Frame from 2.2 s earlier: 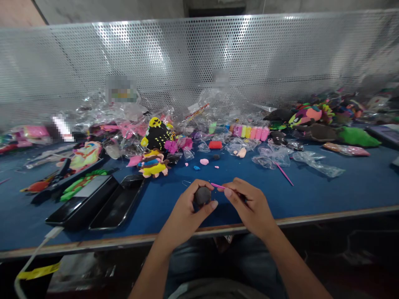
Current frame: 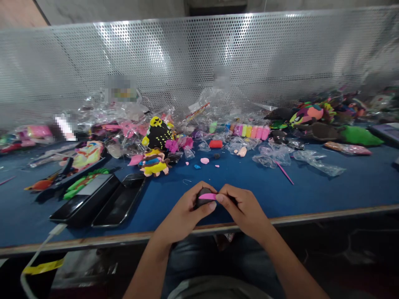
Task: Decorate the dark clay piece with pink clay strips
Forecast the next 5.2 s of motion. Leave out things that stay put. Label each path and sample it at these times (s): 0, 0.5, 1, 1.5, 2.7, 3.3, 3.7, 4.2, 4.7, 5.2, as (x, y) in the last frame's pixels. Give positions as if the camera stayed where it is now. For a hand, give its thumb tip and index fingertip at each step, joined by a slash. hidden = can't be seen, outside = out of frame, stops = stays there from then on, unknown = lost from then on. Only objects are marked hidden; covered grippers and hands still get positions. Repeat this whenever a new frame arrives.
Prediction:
large dark clay lump: (205, 198) (205, 196) (205, 201) (205, 200) (205, 199) (205, 205) (201, 194) (200, 201) (194, 204) (194, 204)
pink plastic sculpting knife: (217, 197) (224, 191) (217, 196) (216, 197) (225, 190) (217, 199) (228, 182) (222, 191) (212, 197) (206, 201)
left hand: (218, 202)/(216, 199) (216, 201)/(216, 191) (217, 200)/(215, 200) (217, 203)/(216, 200) (216, 204)/(216, 197) (219, 208)/(216, 207) (207, 199)/(211, 186) (198, 204)/(199, 190) (198, 204)/(199, 196) (199, 205)/(197, 190)
right hand: (216, 196)/(221, 206) (224, 188)/(229, 203) (216, 194)/(226, 206) (217, 196)/(227, 208) (224, 187)/(234, 204) (217, 193)/(226, 206) (226, 182)/(229, 194) (225, 195)/(218, 186) (217, 207)/(208, 193) (216, 206)/(204, 196)

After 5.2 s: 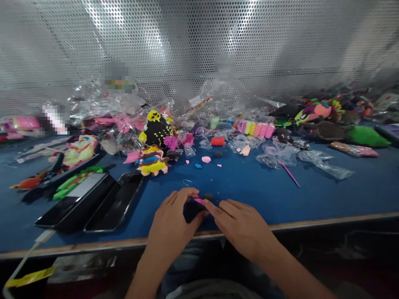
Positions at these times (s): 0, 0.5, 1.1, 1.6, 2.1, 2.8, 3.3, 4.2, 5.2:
large dark clay lump: (196, 207) (195, 198) (202, 203) (201, 204) (200, 202) (199, 204) (193, 207) (203, 195) (203, 204)
pink plastic sculpting knife: (209, 205) (223, 188) (219, 201) (224, 202) (223, 201) (216, 203) (214, 209) (237, 190) (235, 187)
left hand: (201, 208)/(199, 192) (200, 202)/(199, 192) (205, 206)/(205, 193) (201, 205)/(202, 193) (199, 204)/(201, 193) (200, 208)/(196, 208) (196, 205)/(203, 195) (198, 192)/(204, 184) (214, 208)/(212, 203)
right hand: (219, 211)/(207, 199) (224, 191)/(215, 181) (225, 210)/(215, 197) (232, 211)/(223, 196) (229, 206)/(219, 197) (222, 210)/(212, 198) (231, 223)/(213, 205) (225, 193)/(222, 173) (217, 200)/(212, 188)

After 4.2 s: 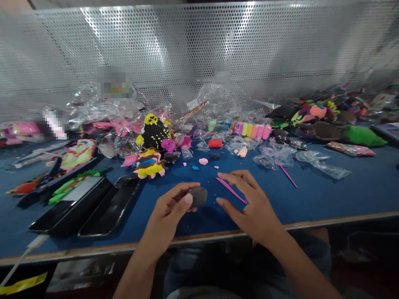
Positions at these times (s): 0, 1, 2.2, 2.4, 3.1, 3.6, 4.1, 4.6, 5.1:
large dark clay lump: (198, 197) (198, 205) (186, 201) (187, 199) (193, 204) stops
pink plastic sculpting knife: (232, 191) (230, 188) (215, 180) (220, 187) (212, 203) (214, 206) (214, 202) (214, 203) (212, 208)
left hand: (193, 193)/(199, 186) (208, 210)/(207, 205) (208, 198)/(198, 202) (209, 197)/(198, 203) (217, 205)/(204, 210) (213, 208)/(200, 211) stops
right hand: (221, 195)/(217, 174) (211, 202)/(207, 190) (218, 180)/(217, 184) (220, 185)/(222, 195) (212, 200)/(214, 208) (213, 201)/(216, 209) (212, 198)/(219, 207) (212, 199)/(218, 208) (212, 202)/(218, 211)

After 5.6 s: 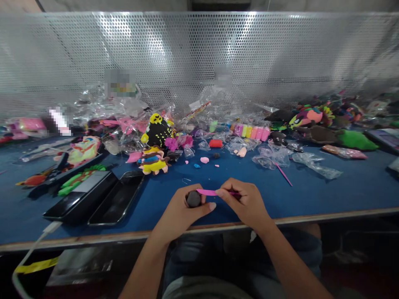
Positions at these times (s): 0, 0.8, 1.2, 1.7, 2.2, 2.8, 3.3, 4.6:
pink plastic sculpting knife: (217, 194) (214, 199) (216, 196) (216, 195) (213, 197) (216, 199) (212, 200) (207, 196)
right hand: (217, 189)/(221, 198) (214, 194)/(219, 203) (218, 194)/(221, 202) (216, 190)/(220, 199) (213, 193)/(222, 204) (214, 194)/(225, 205) (213, 195)/(221, 205) (218, 196)/(204, 194)

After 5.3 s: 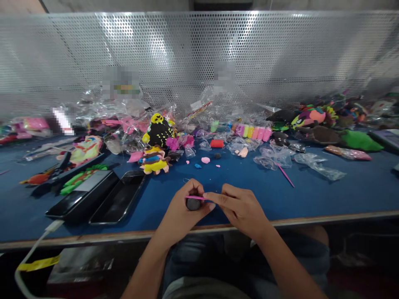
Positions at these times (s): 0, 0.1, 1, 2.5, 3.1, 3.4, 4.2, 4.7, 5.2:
large dark clay lump: (193, 203) (194, 202) (201, 203) (199, 206) (196, 200) (196, 203) (193, 196) (198, 197) (184, 188)
pink plastic sculpting knife: (206, 199) (209, 194) (221, 177) (227, 175) (226, 175) (226, 175) (221, 195) (224, 179) (218, 184)
left hand: (213, 203)/(202, 198) (213, 203)/(202, 198) (207, 210)/(206, 193) (200, 208)/(204, 192) (199, 209)/(203, 190) (197, 208)/(204, 192) (194, 199)/(199, 187) (209, 201)/(206, 190) (191, 187)/(193, 180)
right hand: (219, 197)/(204, 195) (221, 195)/(206, 192) (226, 182)/(218, 177) (230, 179)/(223, 176) (229, 179)/(223, 177) (229, 179)/(223, 177) (223, 194)/(225, 206) (225, 179)/(228, 193) (220, 185)/(219, 191)

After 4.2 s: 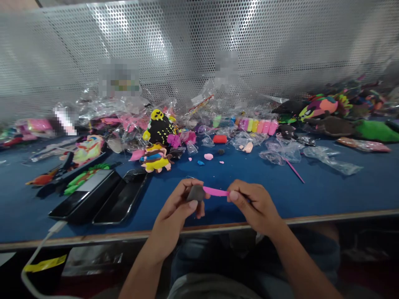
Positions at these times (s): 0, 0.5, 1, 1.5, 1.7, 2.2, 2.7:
large dark clay lump: (196, 195) (201, 196) (186, 186) (191, 189) (189, 189) (192, 190) (192, 190)
pink plastic sculpting knife: (226, 194) (228, 177) (222, 182) (226, 181) stops
small dark clay bit: (220, 152) (220, 152) (220, 152) (220, 150) (222, 141) hidden hidden
left hand: (197, 199)/(202, 185) (213, 199)/(210, 187) (193, 185)/(195, 178) (198, 192)/(196, 179) (192, 186)/(190, 173) (187, 124)/(189, 120) (189, 106)/(202, 102)
right hand: (228, 192)/(231, 204) (229, 176)/(232, 191) (224, 182)/(223, 188) (221, 153)/(217, 147) (215, 147)/(217, 145) (186, 140)/(179, 133) (179, 116)/(175, 101)

